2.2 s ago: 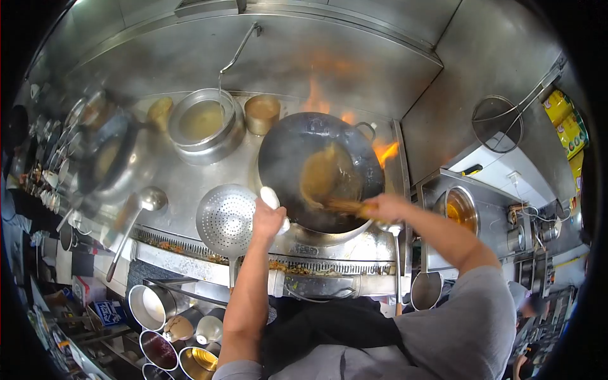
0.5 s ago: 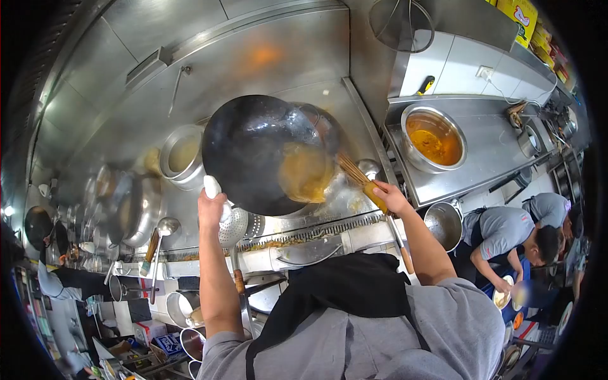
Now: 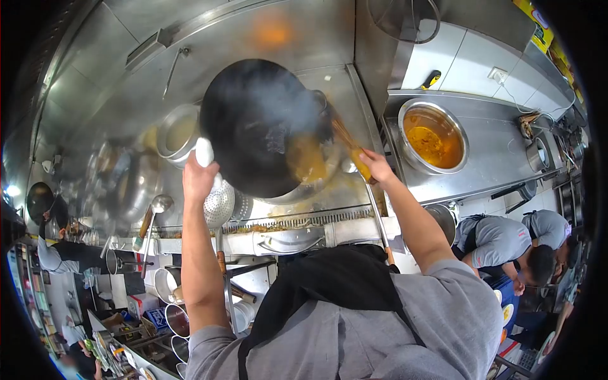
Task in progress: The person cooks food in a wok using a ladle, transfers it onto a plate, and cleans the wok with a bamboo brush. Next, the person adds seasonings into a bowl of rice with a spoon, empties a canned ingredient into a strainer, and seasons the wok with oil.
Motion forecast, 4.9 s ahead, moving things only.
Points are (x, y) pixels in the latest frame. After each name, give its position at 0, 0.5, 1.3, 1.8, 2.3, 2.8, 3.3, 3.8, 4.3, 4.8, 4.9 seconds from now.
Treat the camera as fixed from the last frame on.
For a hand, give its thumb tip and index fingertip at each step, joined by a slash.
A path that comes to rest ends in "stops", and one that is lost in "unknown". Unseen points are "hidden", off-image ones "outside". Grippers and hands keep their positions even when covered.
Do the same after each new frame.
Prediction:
large black wok: (264, 128) (254, 135) (268, 133) (271, 139) stops
bamboo wok brush: (352, 150) (333, 150) (303, 71) (284, 141) (345, 205) (348, 210) stops
small folded white cloth: (204, 154) (194, 179) (254, 187) (242, 209) (247, 237) (247, 244) stops
large white towel: (351, 231) (351, 231) (351, 231) (351, 231) (351, 231) (351, 231) (351, 231) (265, 288) (297, 246) stops
left hand: (214, 163)/(205, 156) (203, 187)/(195, 174) (258, 182)/(255, 184) (243, 205)/(243, 204) (251, 245)/(240, 234) (280, 324)/(271, 320) (321, 368)/(316, 367) outside outside outside outside
right hand: (360, 156)/(359, 152) (339, 153)/(340, 151) (302, 80)/(314, 76) (274, 147)/(280, 144) (343, 217)/(349, 202) (331, 227)/(330, 219) (340, 252)/(342, 249) (268, 289)/(278, 295) (306, 266)/(309, 262) (348, 292)/(348, 292) (336, 293)/(335, 293)

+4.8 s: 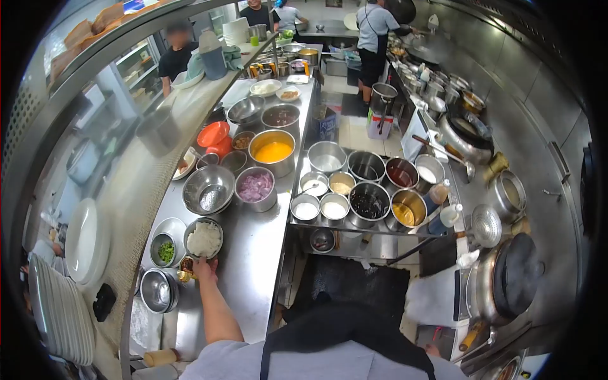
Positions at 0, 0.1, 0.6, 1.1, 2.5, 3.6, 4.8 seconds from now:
steel bowl of white rice: (203, 238) (208, 242) (240, 252) stops
left hand: (205, 253)/(200, 247) (208, 259)/(203, 253) (242, 271)/(240, 271) (322, 289)/(318, 288) (371, 303)/(367, 301) (374, 302)/(373, 296) (234, 274)/(233, 272)
right hand: (424, 343)/(421, 342) (420, 332)/(418, 331) (402, 267)/(400, 263) (409, 280)/(406, 277) (432, 331)/(437, 329) (421, 315)/(418, 311) (307, 198)/(298, 190)

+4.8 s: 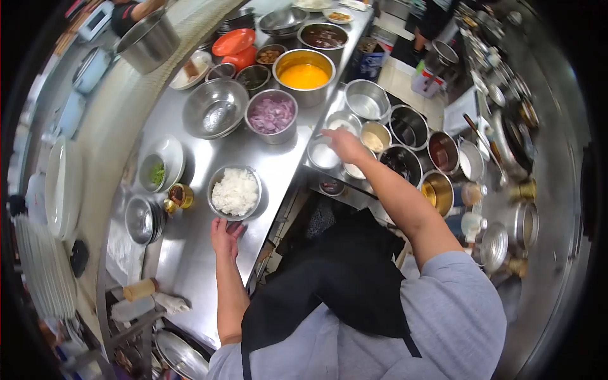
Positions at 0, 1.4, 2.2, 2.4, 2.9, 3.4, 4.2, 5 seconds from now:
steel bowl of white rice: (235, 192) (259, 165) stops
long metal spoon: (336, 129) (345, 149) (351, 150) (356, 151) (348, 151) (341, 150) (365, 125) (364, 127)
left hand: (224, 218)/(224, 214) (99, 133)/(98, 123) (96, 134)/(96, 123) (97, 133)/(96, 122) (103, 132)/(103, 121) (103, 131)/(103, 120) (99, 137)/(100, 122) (98, 137)/(98, 122)
right hand: (332, 146)/(324, 133) (358, 142)/(355, 145) (366, 142)/(361, 144) (371, 142)/(366, 144) unknown

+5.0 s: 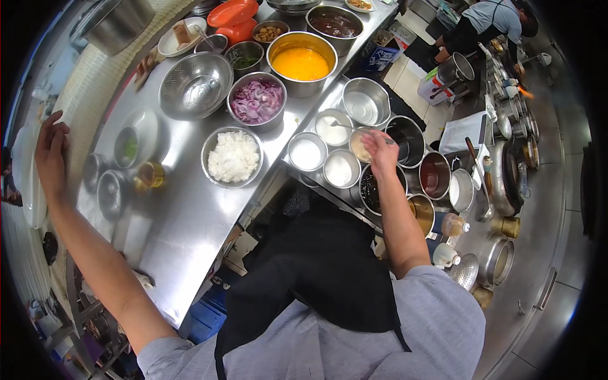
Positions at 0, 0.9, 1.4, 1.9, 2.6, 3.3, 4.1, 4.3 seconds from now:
long metal spoon: (357, 131) (397, 146) (385, 147) (383, 144) (320, 140) (396, 130) (380, 148) (390, 150)
right hand: (377, 132)/(372, 131) (412, 143)/(405, 143) (394, 143)/(390, 145) (396, 141)/(392, 142) (345, 133)/(339, 135) (424, 143)/(414, 137) (393, 147)/(388, 149) (407, 152)/(401, 153)

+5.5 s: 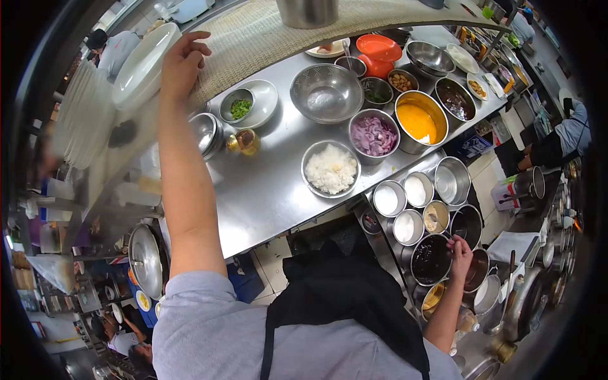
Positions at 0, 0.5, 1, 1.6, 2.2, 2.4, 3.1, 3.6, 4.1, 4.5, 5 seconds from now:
long metal spoon: (444, 231) (436, 221) hidden hidden hidden hidden hidden hidden hidden hidden hidden
small yellow tin can: (247, 142) (247, 141) (257, 136) (284, 204) (367, 328) (381, 365) outside (452, 378) outside outside outside
left hand: (198, 55)/(210, 35) (256, 151)/(250, 138) (248, 146)/(241, 125) (275, 220)/(287, 199) (356, 363)/(385, 368) outside (337, 300)/(349, 292) (349, 265)/(353, 259) (370, 276)/(373, 271) (378, 275)/(382, 267) (374, 278)/(378, 272)
right hand: (458, 240)/(456, 235) (470, 244)/(476, 232) (310, 239)/(313, 222) (302, 231)/(296, 227) (387, 362)/(372, 351) outside outside (449, 379)/outside outside outside outside

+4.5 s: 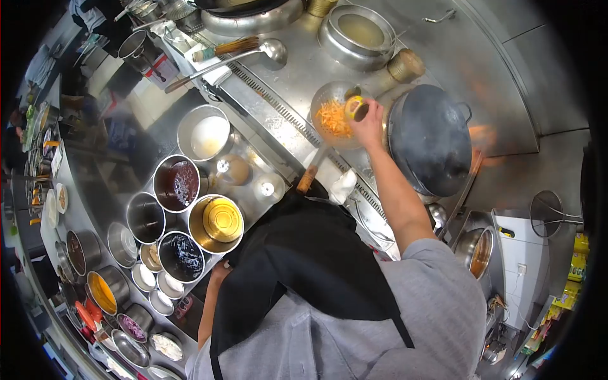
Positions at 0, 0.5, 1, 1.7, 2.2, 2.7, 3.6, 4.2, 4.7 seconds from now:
large white towel: (342, 217) (342, 217) (342, 217) (342, 217) (342, 217) (342, 217) (342, 217) (347, 222) (359, 263)
small yellow tin can: (356, 108) (355, 129) (353, 141) (349, 141) (219, 360) outside outside hidden hidden
left hand: (233, 266)/(227, 259) (236, 271)/(232, 264) (243, 269)/(238, 259) (269, 310)/(263, 305) (237, 347)/(211, 340) outside/(200, 379) (219, 358)/(211, 353) (277, 329)/(276, 319) (372, 280)/(377, 267)
right hand: (352, 117)/(365, 99) (352, 141)/(359, 125) (354, 150)/(357, 133) (363, 126)/(358, 116) (214, 324)/(208, 331) (195, 376)/(196, 376) (326, 290)/(326, 284) (339, 243)/(340, 239) (407, 268)/(403, 265)

